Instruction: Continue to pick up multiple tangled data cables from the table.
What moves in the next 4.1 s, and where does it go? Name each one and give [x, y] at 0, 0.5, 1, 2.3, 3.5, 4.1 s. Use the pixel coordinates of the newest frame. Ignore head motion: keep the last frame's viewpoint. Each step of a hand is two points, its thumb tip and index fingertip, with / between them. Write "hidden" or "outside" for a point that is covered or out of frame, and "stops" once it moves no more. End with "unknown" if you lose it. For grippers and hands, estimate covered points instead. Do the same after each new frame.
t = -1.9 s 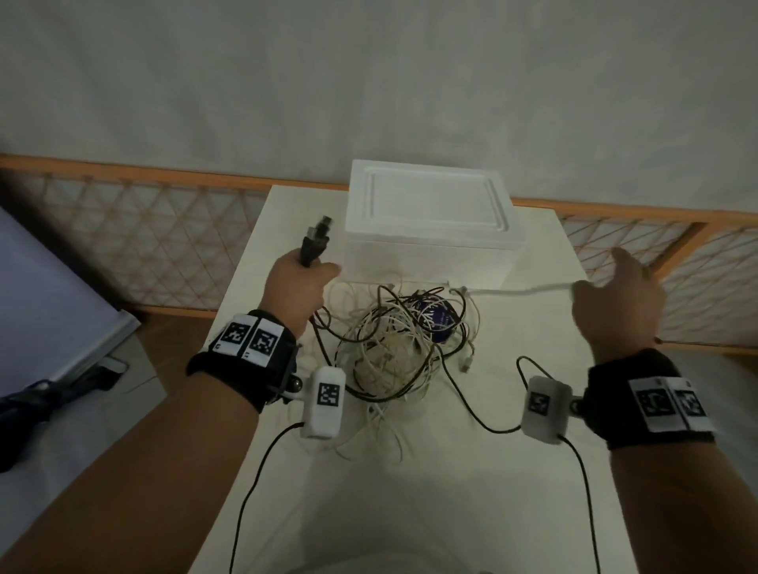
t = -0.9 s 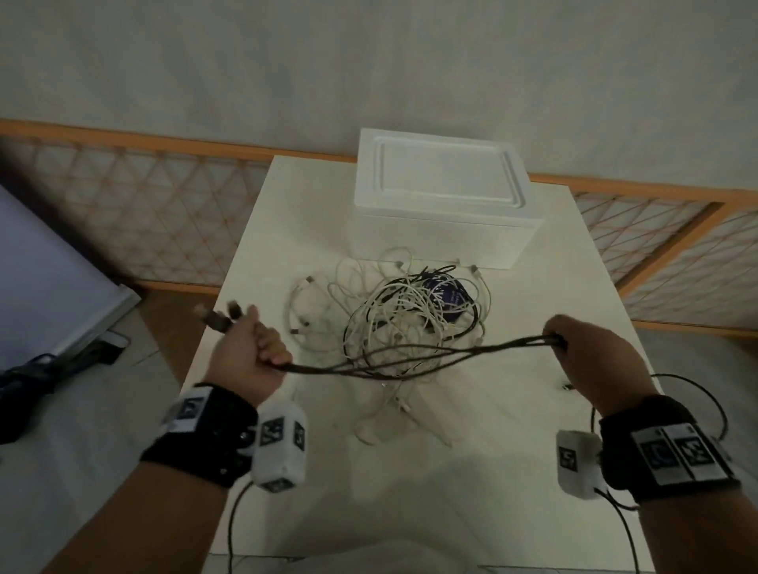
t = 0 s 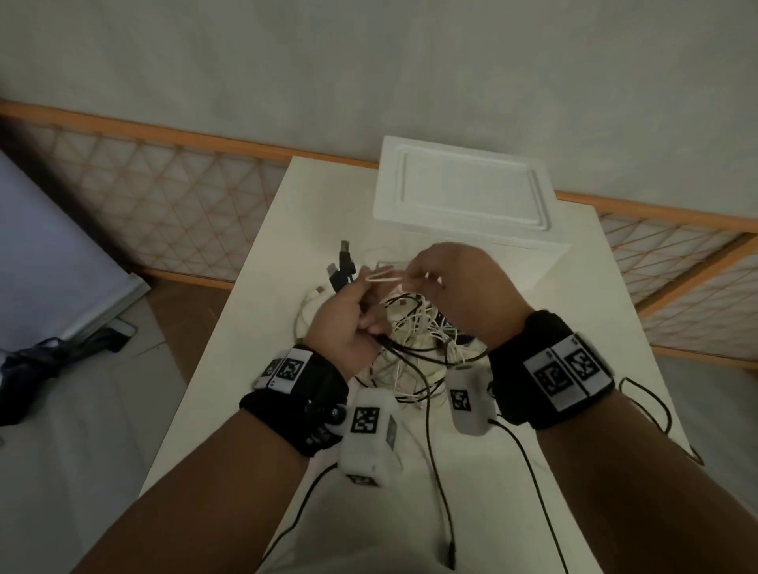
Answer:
bundle of black and white USB cables: [381, 340] [350, 332] [346, 343] [353, 370] [386, 360] [369, 349]
left hand: [372, 271]/[391, 273] [338, 276]/[335, 281] [328, 276]/[332, 283] [385, 294]/[385, 294] [429, 323]/[432, 309] [370, 263]/[395, 288]
right hand: [405, 281]/[408, 282] [480, 308]/[486, 321] [519, 312]/[522, 309] [425, 329]/[443, 345] [418, 337]/[416, 336] [416, 342]/[429, 356]

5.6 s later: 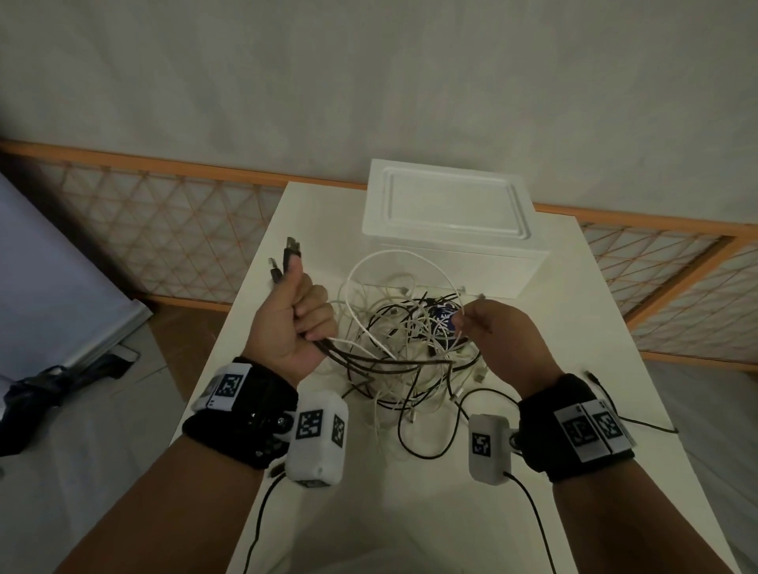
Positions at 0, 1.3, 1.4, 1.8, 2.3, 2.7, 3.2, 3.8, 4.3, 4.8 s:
bundle of black and white USB cables: [334, 352] [359, 329] [385, 300] [419, 384] [412, 369] [368, 370] [354, 425] [421, 376] [382, 389] [332, 374]
left hand: [306, 256]/[301, 301] [398, 252]/[392, 240] [429, 298]/[421, 279] [432, 386]/[421, 382] [438, 322]/[441, 305] [347, 281]/[359, 282] [371, 341]/[366, 333] [394, 293]/[426, 360] [224, 325]/[252, 368] [199, 279]/[215, 337]
right hand: [457, 316]/[458, 330] [424, 295]/[414, 299] [437, 264]/[429, 266] [551, 208]/[547, 210] [458, 320]/[457, 332] [503, 352]/[519, 362] [640, 325]/[632, 319] [409, 407]/[416, 324] [461, 398]/[480, 392] [461, 340]/[453, 350]

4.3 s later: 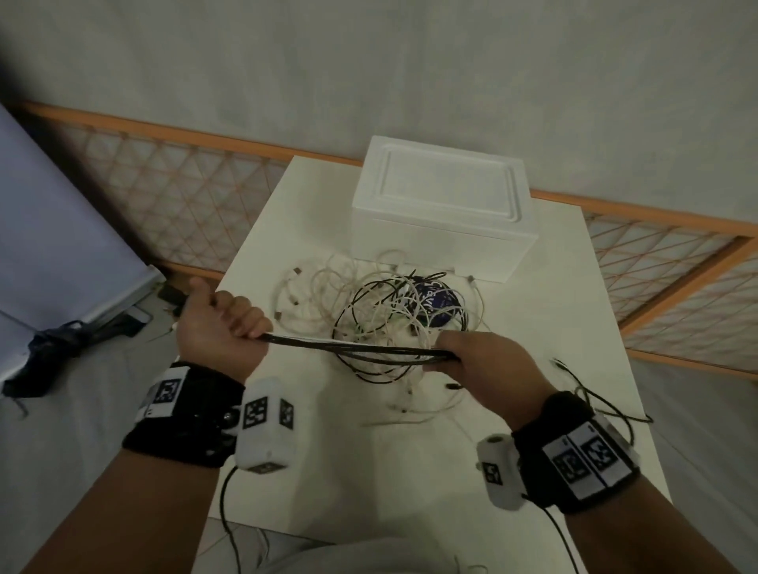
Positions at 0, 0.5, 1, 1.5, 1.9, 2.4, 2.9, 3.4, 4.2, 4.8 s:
bundle of black and white USB cables: [343, 347] [295, 327] [359, 321] [412, 414] [359, 493] [349, 404] [310, 349] [315, 323] [321, 316] [287, 291]
left hand: [202, 277]/[221, 314] [176, 229]/[184, 281] [193, 244]/[197, 284] [301, 342]/[290, 380] [347, 395]/[333, 423] [351, 332]/[362, 337] [299, 293]/[300, 295] [313, 249]/[307, 259] [358, 281]/[356, 298] [327, 249]/[312, 274]
right hand: [419, 362]/[439, 359] [425, 308]/[417, 318] [500, 331]/[532, 330] [543, 394]/[574, 392] [438, 414]/[458, 405] [385, 376]/[395, 385] [467, 290]/[468, 296] [438, 255]/[427, 257] [386, 306]/[375, 310] [288, 263]/[279, 273]

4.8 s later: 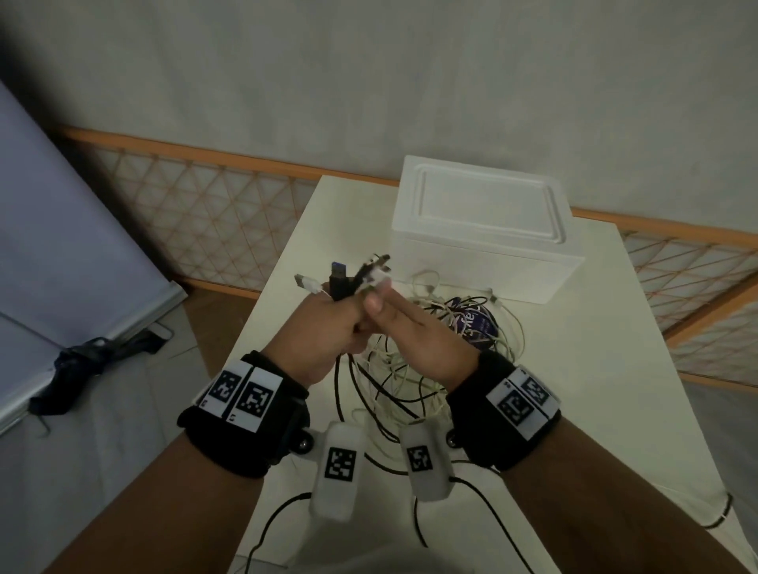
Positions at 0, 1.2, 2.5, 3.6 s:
bundle of black and white USB cables: [352, 325] [347, 338] [412, 296] [429, 286]
left hand: [394, 282]/[379, 308] [383, 265]/[377, 275] [465, 285]/[448, 276] [467, 264]/[457, 270]
right hand: [355, 297]/[340, 305] [433, 326]/[437, 334] [469, 259]/[461, 265] [473, 255]/[468, 268]

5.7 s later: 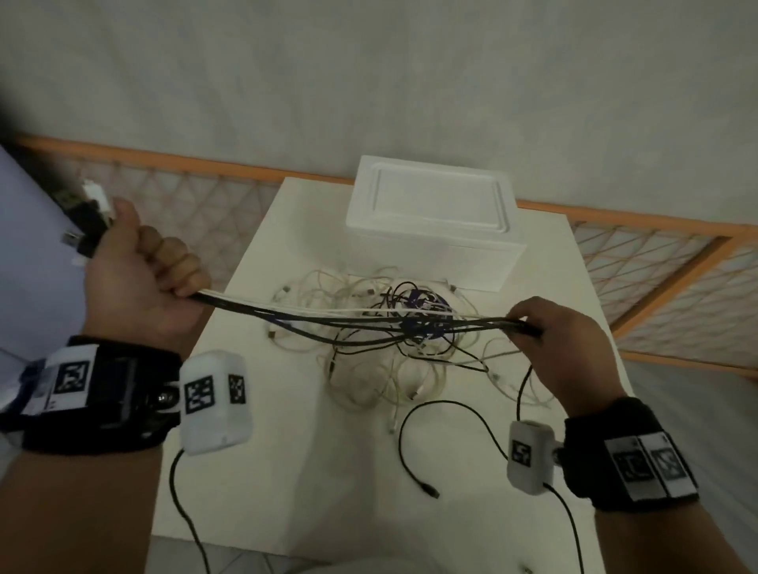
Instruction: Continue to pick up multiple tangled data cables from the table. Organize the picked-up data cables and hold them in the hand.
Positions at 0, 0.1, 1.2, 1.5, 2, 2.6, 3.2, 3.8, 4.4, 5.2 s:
bundle of black and white USB cables: [326, 320] [336, 337] [359, 410] [400, 373] [406, 406] [384, 304] [370, 299] [426, 440] [399, 470] [366, 394]
left hand: [124, 200]/[147, 259] [136, 220]/[161, 261] [310, 286]/[302, 338] [395, 260]/[377, 317] [439, 338]/[450, 333] [368, 299]/[382, 306] [350, 301]/[348, 322] [405, 344]/[412, 360] [353, 373]/[359, 398] [359, 335]/[377, 336]
right hand: [505, 330]/[508, 325] [501, 337]/[509, 333] [493, 387]/[483, 337] [408, 398]/[398, 354] [464, 360]/[465, 367] [510, 375]/[520, 369] [637, 396]/[656, 379] [489, 372]/[485, 372] [528, 433]/[534, 431] [406, 362]/[400, 365]

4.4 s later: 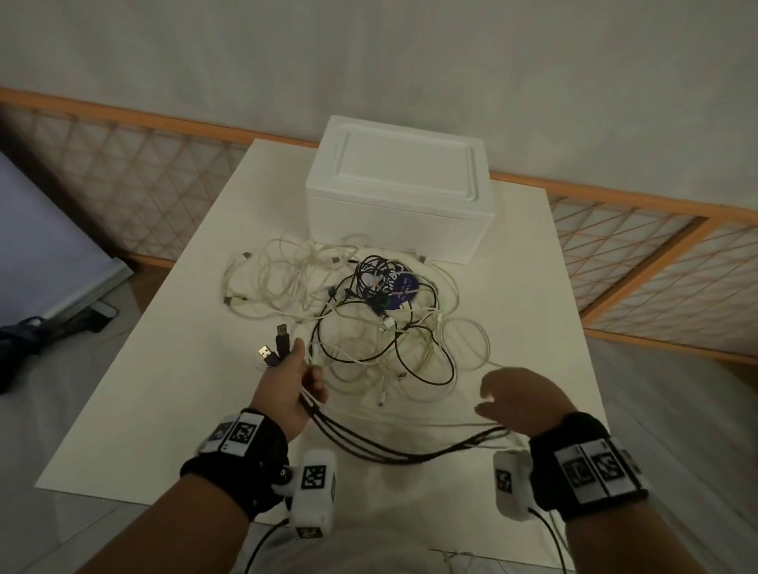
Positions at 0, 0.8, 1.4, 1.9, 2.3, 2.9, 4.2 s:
bundle of black and white USB cables: [343, 436] [314, 361] [290, 313] [298, 316] [299, 317] [301, 320] [255, 323]
tangled pile of white and black cables: [370, 310] [370, 310] [299, 262] [298, 255] [307, 264] [319, 282] [319, 282]
left hand: [302, 339]/[306, 364] [310, 300]/[328, 301] [268, 267]/[273, 264] [296, 261]/[309, 260] [294, 261]/[304, 261] [313, 261]/[324, 266] [196, 242]/[211, 270]
right hand: [477, 402]/[484, 401] [355, 328]/[350, 332] [427, 314]/[416, 313] [329, 285]/[337, 297] [372, 318]/[380, 327] [329, 270]/[329, 283] [377, 312]/[387, 317]

